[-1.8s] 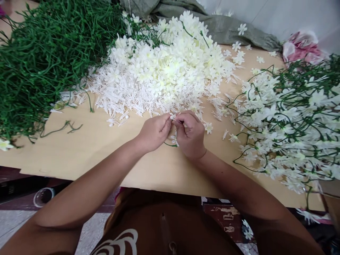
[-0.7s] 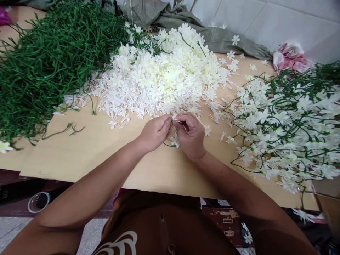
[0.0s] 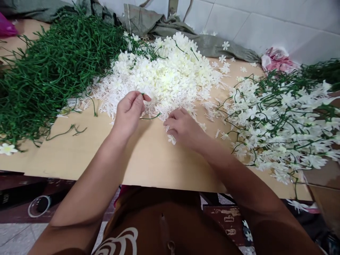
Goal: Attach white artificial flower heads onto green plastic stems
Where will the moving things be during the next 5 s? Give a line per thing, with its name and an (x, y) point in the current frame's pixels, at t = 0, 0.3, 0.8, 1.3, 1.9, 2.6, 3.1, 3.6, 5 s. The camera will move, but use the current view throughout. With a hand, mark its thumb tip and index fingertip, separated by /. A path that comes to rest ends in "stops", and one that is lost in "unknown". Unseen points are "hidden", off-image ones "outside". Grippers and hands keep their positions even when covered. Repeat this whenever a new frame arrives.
green plastic stem: (143, 118) (146, 120) (162, 134) (154, 127) (152, 123) (159, 125) stops
white flower head: hidden hidden hidden (157, 103) (161, 110) (165, 112) (167, 113) (168, 115) (168, 116)
left hand: (145, 93)/(147, 101) (147, 101)/(148, 104) (166, 132)/(172, 127) (167, 110)/(157, 114) (163, 111)/(149, 117) (169, 113)/(155, 118) (169, 113)/(156, 120) (170, 115)/(159, 121) (170, 118)/(165, 121)
right hand: (170, 126)/(166, 125) (174, 112)/(173, 115) (184, 108)/(184, 111) (184, 114)/(185, 112) (182, 115)/(182, 113) (174, 118)/(179, 116) (175, 111)/(180, 111) (172, 114)/(170, 115) (164, 121)/(172, 119)

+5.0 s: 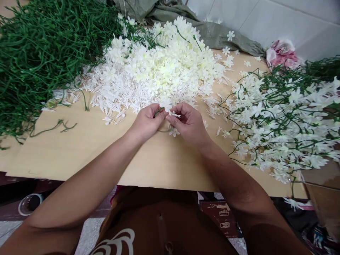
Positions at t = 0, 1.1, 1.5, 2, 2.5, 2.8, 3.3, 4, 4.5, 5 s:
green plastic stem: (160, 120) (159, 119) (170, 117) (138, 111) (144, 97) (149, 124) (156, 136) (156, 140) stops
white flower head: (168, 112) (171, 121) (179, 113) (151, 121) (144, 127) (159, 122) (169, 138) (168, 145) stops
white flower head: (174, 131) (174, 131) (174, 131) (167, 153) (142, 178) (170, 126) (176, 116) (175, 123) stops
left hand: (170, 114)/(164, 117) (158, 106)/(159, 101) (171, 118)/(171, 116) (143, 87)/(147, 93) (149, 93)/(149, 97) (160, 100)/(158, 114) (175, 113)/(166, 128) (177, 118)/(163, 131) (176, 123)/(165, 132) (174, 120)/(164, 130)
right hand: (163, 118)/(171, 115) (166, 120)/(172, 121) (176, 109)/(181, 113) (165, 158)/(169, 154) (139, 184)/(145, 181) (165, 130)/(169, 129) (172, 116)/(179, 121) (169, 129)/(177, 125) (168, 132)/(178, 126) (167, 131)/(174, 125)

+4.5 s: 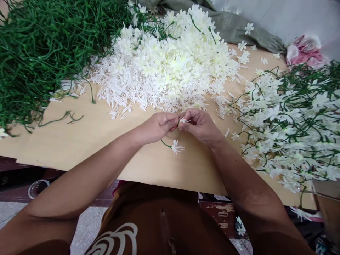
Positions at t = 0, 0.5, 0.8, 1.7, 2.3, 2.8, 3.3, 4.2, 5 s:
green plastic stem: (163, 142) (163, 139) (163, 138) (162, 138) (163, 138) (163, 140) (166, 137) stops
white flower head: (175, 147) (175, 144) (176, 141) (175, 141) (176, 142) (176, 143) (179, 139) (176, 136) (177, 136)
white flower head: (182, 122) (181, 121) (181, 121) (181, 120) (179, 120) (179, 121) (181, 116) (179, 113) (180, 111)
left hand: (185, 121)/(171, 130) (182, 118)/(171, 128) (185, 115)/(172, 126) (184, 114)/(169, 126) (177, 115)/(170, 126) (177, 115)/(170, 126) (181, 112)/(174, 125) (178, 108)/(169, 121) (187, 112)/(176, 123)
right hand: (176, 130)/(185, 124) (174, 129)/(181, 123) (177, 127)/(180, 122) (176, 123)/(178, 120) (176, 122)/(181, 122) (173, 124)/(180, 123) (176, 118)/(182, 119) (172, 127)/(176, 107) (180, 113)/(183, 118)

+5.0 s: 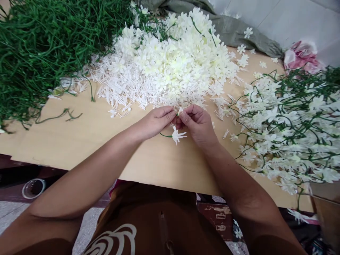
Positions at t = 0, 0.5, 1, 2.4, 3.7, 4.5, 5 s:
white flower head: hidden hidden hidden hidden (181, 108) (196, 119) (191, 117)
left hand: (186, 112)/(175, 123) (183, 116)/(170, 126) (186, 116)/(170, 126) (185, 115)/(181, 126) (180, 112)/(177, 110) (172, 106)/(169, 106) (173, 107)/(169, 109)
right hand: (179, 113)/(182, 118) (179, 115)/(182, 121) (176, 118)/(182, 124) (329, 120)/outside (183, 110)/(182, 104) (190, 117)/(189, 118) (189, 111)/(183, 113)

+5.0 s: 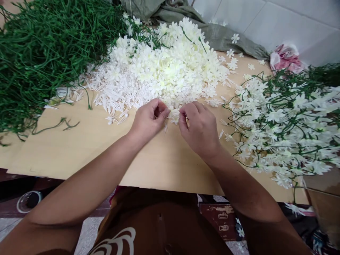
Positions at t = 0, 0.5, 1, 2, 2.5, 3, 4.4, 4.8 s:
white flower head: (187, 120) (189, 119) (182, 119) (175, 110) (173, 110) (173, 114) (175, 111) (173, 115)
left hand: (169, 111)/(165, 113) (168, 110)/(164, 111) (170, 112)/(167, 113) (175, 111)/(170, 108) (179, 112)/(170, 109) (181, 116)/(174, 113) (182, 114)/(172, 114) (185, 117)/(172, 120)
right hand: (184, 114)/(178, 116) (184, 111)/(177, 113) (179, 113)/(175, 116) (179, 113)/(177, 114) (181, 113)/(177, 117) (178, 114)/(175, 118) (180, 111)/(179, 114) (176, 113)/(177, 116)

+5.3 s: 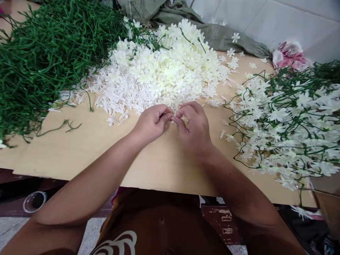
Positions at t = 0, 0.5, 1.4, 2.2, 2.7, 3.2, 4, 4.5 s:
white flower head: (173, 118) (172, 115) (177, 118) (182, 115) (181, 116) (178, 117) (182, 119) (179, 119)
green plastic stem: (63, 124) (63, 124) (63, 124) (63, 124) (63, 124) (63, 124) (87, 106) outside
left hand: (171, 115)/(168, 122) (171, 113)/(166, 122) (170, 119)/(170, 124) (166, 120)/(165, 125) (181, 119)/(178, 115) (179, 118)/(174, 119) (88, 108)/(98, 108) outside
right hand: (174, 115)/(177, 120) (170, 119)/(176, 121) (179, 116)/(180, 123) (189, 111)/(192, 119) (182, 114)/(185, 121) (173, 124)/(173, 112) (175, 124)/(181, 119) (177, 123)/(182, 123)

